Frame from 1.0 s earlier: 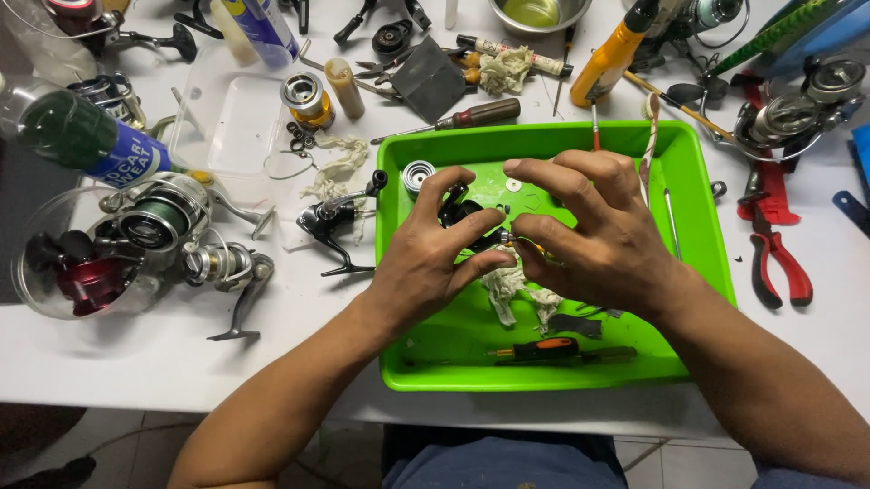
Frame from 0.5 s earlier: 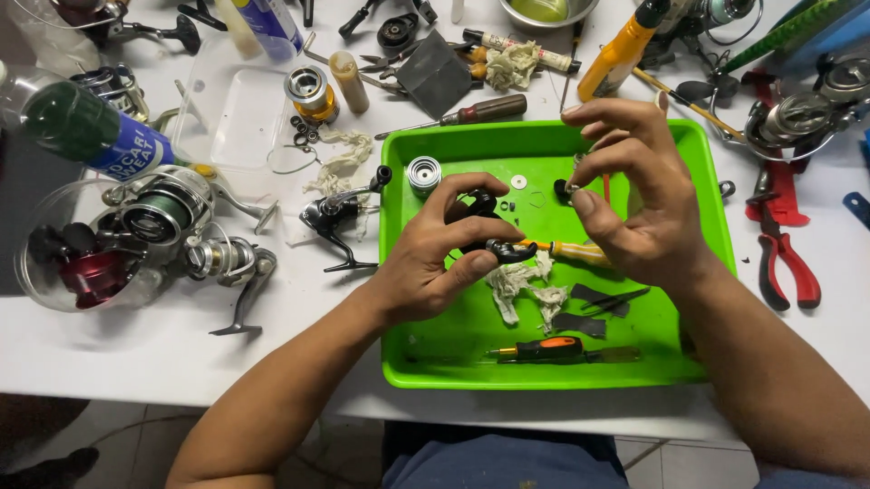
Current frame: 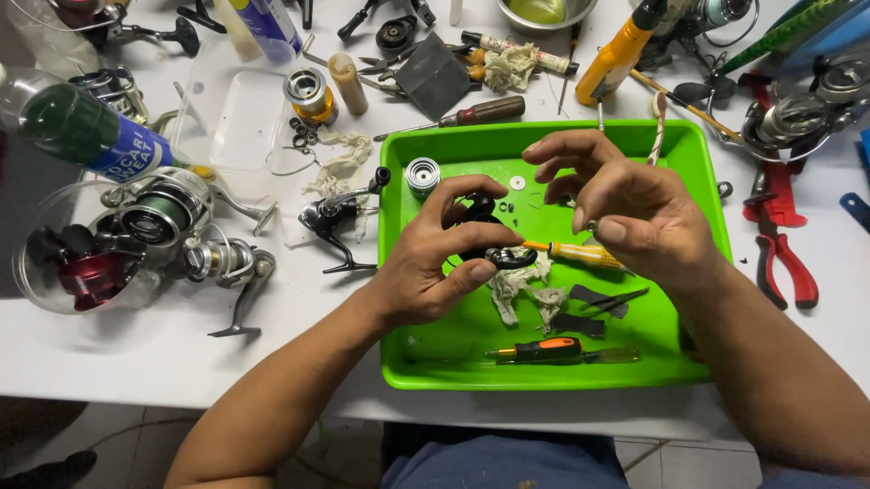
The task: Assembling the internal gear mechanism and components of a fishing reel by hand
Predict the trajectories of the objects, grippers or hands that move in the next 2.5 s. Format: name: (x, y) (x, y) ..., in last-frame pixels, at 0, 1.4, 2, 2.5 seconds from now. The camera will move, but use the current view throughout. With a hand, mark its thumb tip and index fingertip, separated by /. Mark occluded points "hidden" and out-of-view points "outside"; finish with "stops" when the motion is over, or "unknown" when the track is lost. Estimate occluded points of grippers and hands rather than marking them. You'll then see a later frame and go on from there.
small silver metal roller part: (593, 225) (508, 233) (509, 234) (499, 237)
left hand: (488, 263)/(517, 239) (496, 240)/(495, 213) (502, 243)/(487, 215) (505, 260)/(500, 222)
right hand: (602, 228)/(582, 229) (523, 218)/(525, 229) (525, 223)/(528, 234) (519, 239)/(520, 217)

